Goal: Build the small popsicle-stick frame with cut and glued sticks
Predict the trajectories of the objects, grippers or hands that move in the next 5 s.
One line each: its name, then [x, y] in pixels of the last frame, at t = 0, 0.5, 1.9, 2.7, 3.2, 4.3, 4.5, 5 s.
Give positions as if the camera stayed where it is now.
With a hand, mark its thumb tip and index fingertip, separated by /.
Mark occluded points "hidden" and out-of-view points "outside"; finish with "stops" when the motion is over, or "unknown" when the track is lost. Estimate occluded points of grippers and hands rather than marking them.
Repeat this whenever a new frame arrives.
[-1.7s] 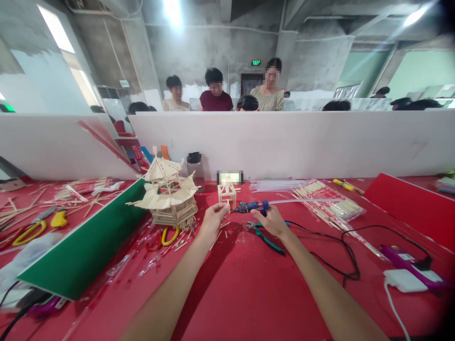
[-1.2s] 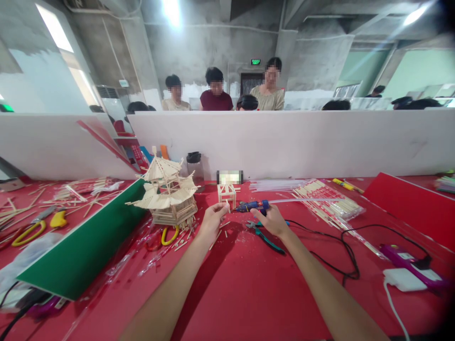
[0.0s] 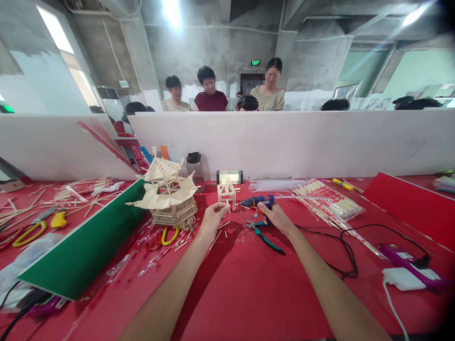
blue hot glue gun: [259, 202] [270, 197] [255, 204] [256, 203] [263, 198] stops
short wooden stick piece: [227, 206] [227, 205] [228, 204] [227, 203] [223, 195] [225, 189] stops
left hand: [230, 207]/[229, 207] [231, 206]/[226, 206] [231, 205]/[225, 205] [230, 205]/[224, 205] [227, 195]/[222, 195] [228, 189]/[223, 188] stops
right hand: [258, 206]/[260, 214] [268, 211]/[271, 212] [255, 209]/[262, 217] [255, 209]/[259, 216] [262, 203]/[263, 211] stops

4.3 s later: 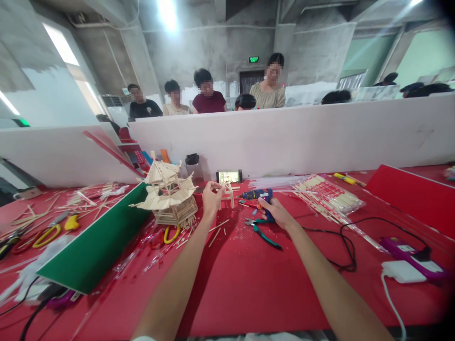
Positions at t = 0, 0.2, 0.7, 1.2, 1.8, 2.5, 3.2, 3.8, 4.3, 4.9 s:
blue hot glue gun: [259, 194] [259, 193] [259, 194] [278, 192] [279, 195] [275, 200] stops
right hand: [259, 199]/[261, 208] [259, 199]/[260, 207] [259, 198]/[261, 207] [274, 204]/[277, 204] [281, 205]/[286, 202] [279, 208]/[286, 208] [224, 183]/[227, 182] [222, 186]/[228, 185] stops

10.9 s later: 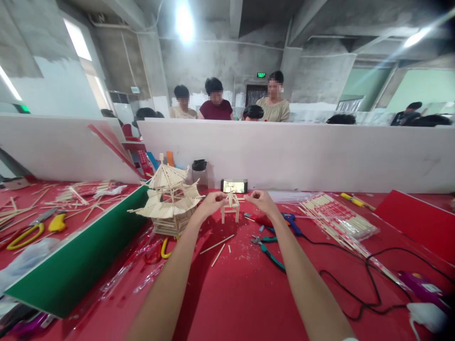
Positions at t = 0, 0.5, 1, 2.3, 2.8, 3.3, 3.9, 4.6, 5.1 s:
long wooden stick: [218, 243] [218, 243] [218, 243] [218, 243] [218, 243] [232, 238] [238, 221] [234, 212] [235, 212]
left hand: [230, 201]/[230, 199] [233, 202]/[230, 202] [233, 201]/[229, 202] [230, 231]/[229, 231] [223, 236]/[224, 237] [228, 236]/[230, 236] [232, 214]/[226, 215] [224, 211]/[224, 204] [223, 211]/[224, 205]
right hand: [245, 197]/[250, 201] [232, 199]/[232, 202] [232, 198]/[233, 201] [270, 217]/[274, 219] [249, 233]/[250, 237] [245, 227]/[247, 231] [231, 232]/[231, 225] [242, 207]/[241, 208] [240, 207]/[239, 205]

